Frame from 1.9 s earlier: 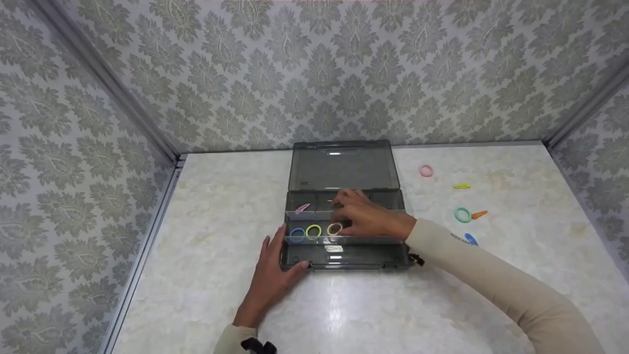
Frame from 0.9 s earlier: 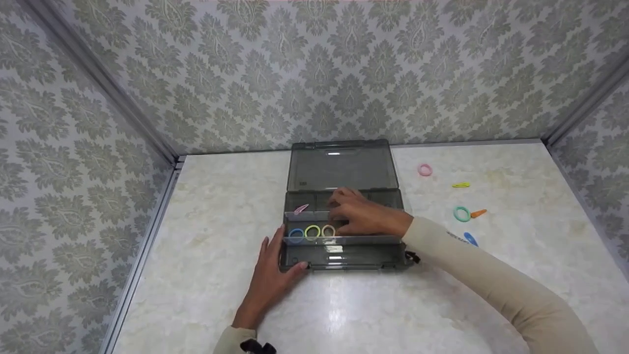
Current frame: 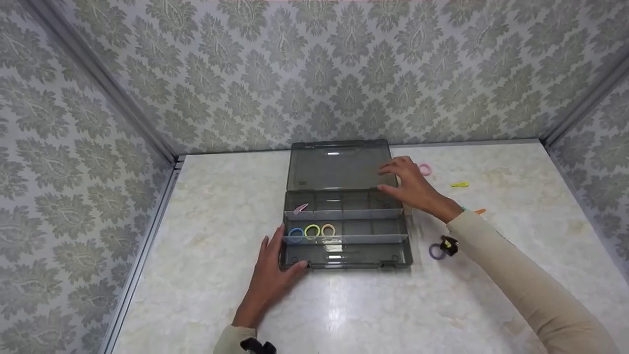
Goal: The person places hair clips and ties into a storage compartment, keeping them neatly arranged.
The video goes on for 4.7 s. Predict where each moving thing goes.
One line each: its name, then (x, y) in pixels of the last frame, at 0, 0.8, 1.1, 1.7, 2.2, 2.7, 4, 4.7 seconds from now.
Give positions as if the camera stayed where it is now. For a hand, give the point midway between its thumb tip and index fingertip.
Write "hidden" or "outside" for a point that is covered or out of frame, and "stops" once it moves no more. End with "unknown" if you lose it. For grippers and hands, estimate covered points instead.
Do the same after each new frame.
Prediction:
pink hair tie: (425, 169) (425, 169) (425, 171) (424, 169) (423, 172) (420, 174) (382, 193) (364, 218)
right hand: (372, 180) (406, 168) (412, 169) (418, 168) (418, 172) (416, 172) (375, 194) (357, 218)

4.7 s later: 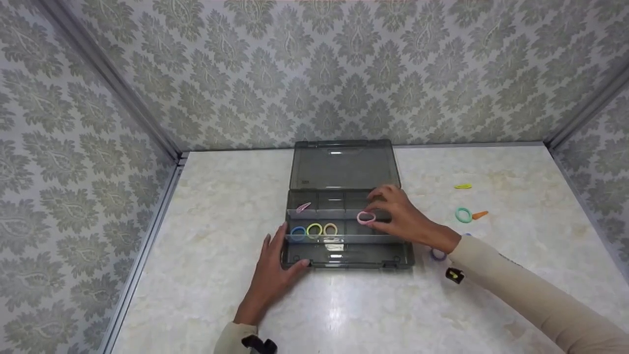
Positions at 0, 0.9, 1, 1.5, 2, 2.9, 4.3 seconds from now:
pink hair tie: (367, 217) (349, 228) stops
right hand: (360, 218) (343, 229) (342, 230) (339, 229) (353, 222) (404, 196) (456, 187)

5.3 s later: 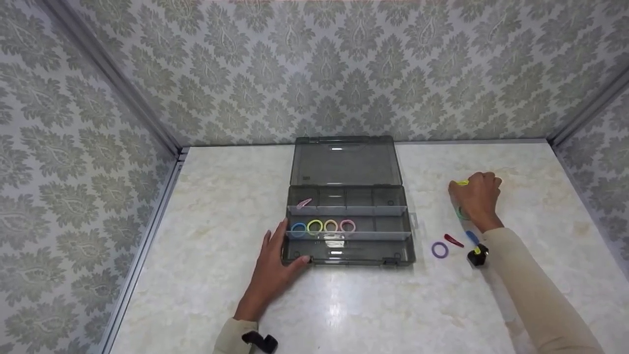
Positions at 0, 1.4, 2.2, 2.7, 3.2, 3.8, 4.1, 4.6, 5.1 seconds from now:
yellow hair clip: (462, 183) (410, 180) (366, 183) (346, 191) (331, 195) (321, 200) stops
right hand: (453, 182) (403, 178) (359, 183) (339, 190) (324, 196) (314, 198) (314, 201) (320, 198) (340, 197)

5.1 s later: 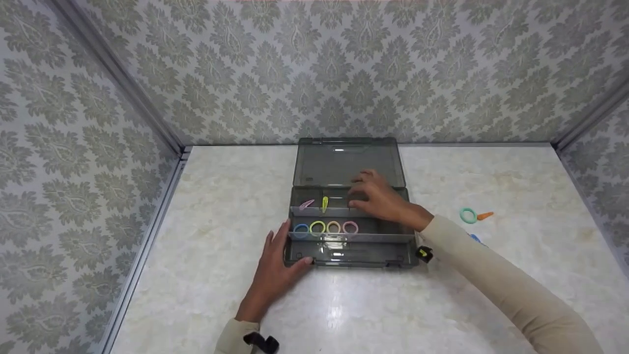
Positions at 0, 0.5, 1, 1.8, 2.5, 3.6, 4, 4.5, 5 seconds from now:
mint green hair tie: (469, 215) (469, 215) (469, 215) (469, 215) (468, 215) (449, 204) (432, 205) (412, 208) (389, 214)
right hand: (344, 199) (368, 193) (414, 193) (465, 205) (464, 214) (444, 204) (427, 205) (407, 209) (385, 215)

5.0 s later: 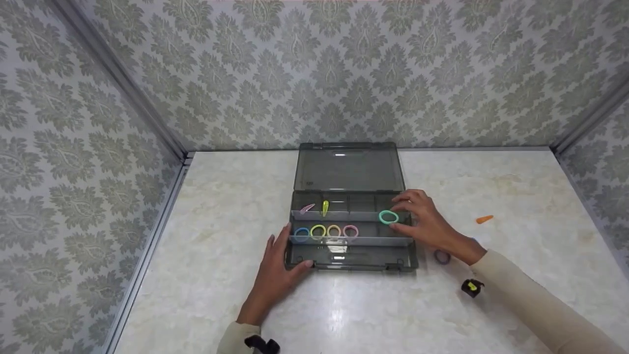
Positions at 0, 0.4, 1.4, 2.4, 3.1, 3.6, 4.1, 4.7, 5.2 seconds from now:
mint green hair tie: (388, 217) (378, 223) (369, 231) stops
right hand: (385, 218) (375, 223) (365, 229) (397, 218) (438, 215) (463, 214) (482, 215) (479, 219) (477, 218)

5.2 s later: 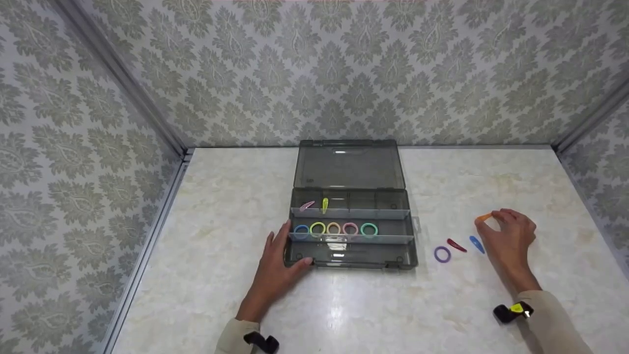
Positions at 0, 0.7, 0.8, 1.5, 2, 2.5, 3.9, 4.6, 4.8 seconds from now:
orange hair clip: (484, 217) (460, 206) (453, 203) (413, 188) (374, 194) (355, 197) (339, 205) stops
right hand: (477, 216) (454, 205) (447, 202) (406, 187) (367, 192) (348, 195) (332, 204) (340, 197) (349, 195)

